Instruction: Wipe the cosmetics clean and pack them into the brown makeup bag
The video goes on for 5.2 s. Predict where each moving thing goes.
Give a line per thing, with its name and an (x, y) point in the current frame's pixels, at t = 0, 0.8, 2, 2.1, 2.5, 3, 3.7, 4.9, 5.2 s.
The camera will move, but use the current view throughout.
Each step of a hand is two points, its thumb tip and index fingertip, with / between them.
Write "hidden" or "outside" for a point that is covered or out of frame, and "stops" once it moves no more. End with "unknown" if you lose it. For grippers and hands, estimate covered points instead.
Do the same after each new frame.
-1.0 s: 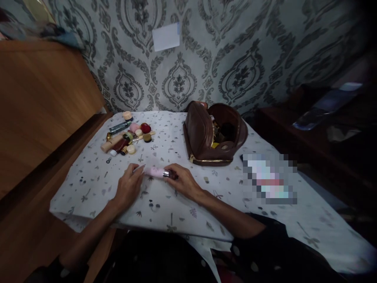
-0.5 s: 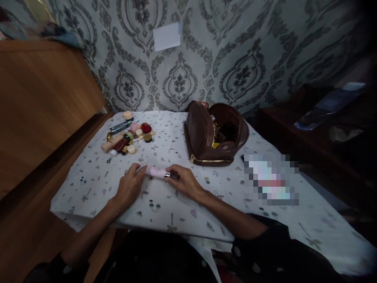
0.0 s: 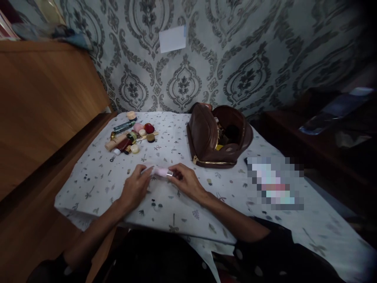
white cleaning wipe: (150, 170) (141, 161) (144, 160) (144, 160) (145, 161) (166, 168) (148, 162) (145, 162) (154, 162)
left hand: (149, 176)/(154, 169) (144, 164)/(146, 156) (141, 167)/(146, 155) (140, 167)/(146, 156) (144, 166)/(147, 156) (158, 179)/(169, 167) (145, 168)/(149, 158) (141, 167)/(146, 156) (152, 170)/(158, 159)

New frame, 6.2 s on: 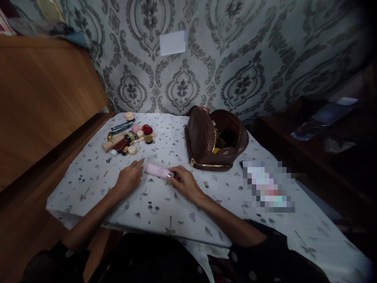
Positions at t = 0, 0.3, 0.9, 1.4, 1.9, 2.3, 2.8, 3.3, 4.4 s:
pink cosmetic tube with silver cap: (158, 171) (159, 172) (160, 168) (159, 164) (157, 163) (167, 162) (180, 178) (174, 179) (214, 122)
white cleaning wipe: (143, 165) (148, 168) (152, 165) (154, 164) (138, 163) (146, 181) (154, 167) (164, 174) hidden
left hand: (142, 168)/(144, 160) (147, 172)/(149, 162) (152, 175)/(156, 162) (151, 174)/(153, 159) (142, 157)/(142, 158) (154, 165)/(155, 173) (159, 167)/(159, 165) (173, 153)/(166, 165) (203, 141)/(208, 133)
right hand: (169, 178)/(167, 172) (170, 180)/(168, 170) (170, 170)/(172, 176) (174, 166)/(175, 172) (175, 165)/(176, 172) (178, 167)/(177, 163) (175, 170)/(172, 174) (182, 196)/(177, 177) (227, 120)/(222, 114)

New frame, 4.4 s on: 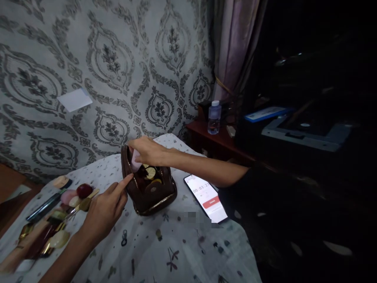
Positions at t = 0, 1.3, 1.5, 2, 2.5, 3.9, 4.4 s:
pink cosmetic tube with silver cap: (136, 160) (132, 154) (134, 152) (133, 149) (131, 150) stops
dark green cosmetic bottle: (44, 208) (44, 208) (44, 208) (44, 208) (44, 208) (49, 202) (46, 204)
left hand: (125, 190)/(131, 175) (126, 193)/(132, 175) (126, 192)/(132, 174) (126, 193)/(133, 173) (108, 215)/(114, 205) (39, 213)/(36, 210) (39, 215)/(34, 215)
right hand: (139, 158)/(132, 154) (135, 159)/(128, 151) (137, 156)/(129, 149) (133, 155)/(128, 145) (119, 142)/(119, 143) (78, 238)/(83, 239) (82, 238)/(85, 239)

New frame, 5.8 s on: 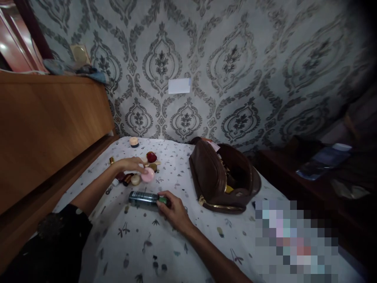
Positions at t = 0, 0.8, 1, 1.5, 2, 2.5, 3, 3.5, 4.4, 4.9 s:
white cleaning wipe: (140, 167) hidden hidden hidden (118, 189) (137, 189) (148, 201) (130, 191) (149, 200) (135, 190)
dark green cosmetic bottle: (146, 200) (132, 204) (130, 203) (147, 205) (145, 204) (148, 205) (153, 205) (148, 202) (155, 205) (150, 201)
left hand: (146, 170)/(143, 167) (169, 202)/(165, 201) (165, 206)/(160, 203) (138, 193)/(135, 200) (128, 190)/(127, 197) (140, 191)/(140, 181) (147, 205)/(152, 196) (132, 193)/(135, 188) (146, 201)/(155, 193) (134, 191)/(138, 183)
right hand: (157, 202)/(157, 197) (161, 210)/(163, 191) (160, 211)/(162, 191) (157, 212)/(157, 204) (159, 213)/(156, 206) (159, 208)/(159, 206) (160, 207)/(158, 208) (160, 212)/(158, 205) (162, 208)/(161, 207) (162, 212)/(159, 203)

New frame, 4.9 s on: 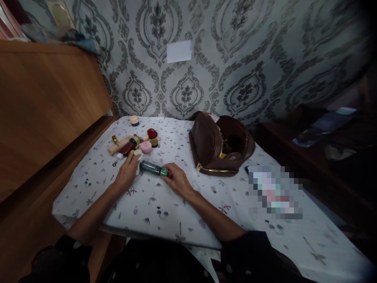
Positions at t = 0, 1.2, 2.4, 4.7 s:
white cleaning wipe: (139, 161) (137, 155) (149, 165) (169, 194)
dark green cosmetic bottle: (153, 168) (154, 166) (157, 168) (183, 169)
left hand: (138, 162)/(141, 155) (136, 161)/(139, 155) (146, 170)/(151, 163) (175, 179)/(171, 177)
right hand: (164, 177)/(161, 170) (163, 175)/(162, 172) (164, 172)/(163, 172) (179, 171)/(175, 165)

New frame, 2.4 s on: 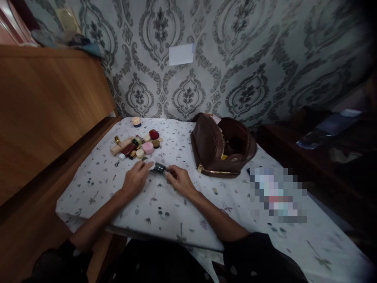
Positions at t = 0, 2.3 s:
white cleaning wipe: (151, 165) (170, 194)
dark green cosmetic bottle: (158, 168) (184, 169)
left hand: (148, 170)/(153, 163) (176, 179)/(173, 177)
right hand: (166, 173)/(165, 173) (180, 171)/(177, 166)

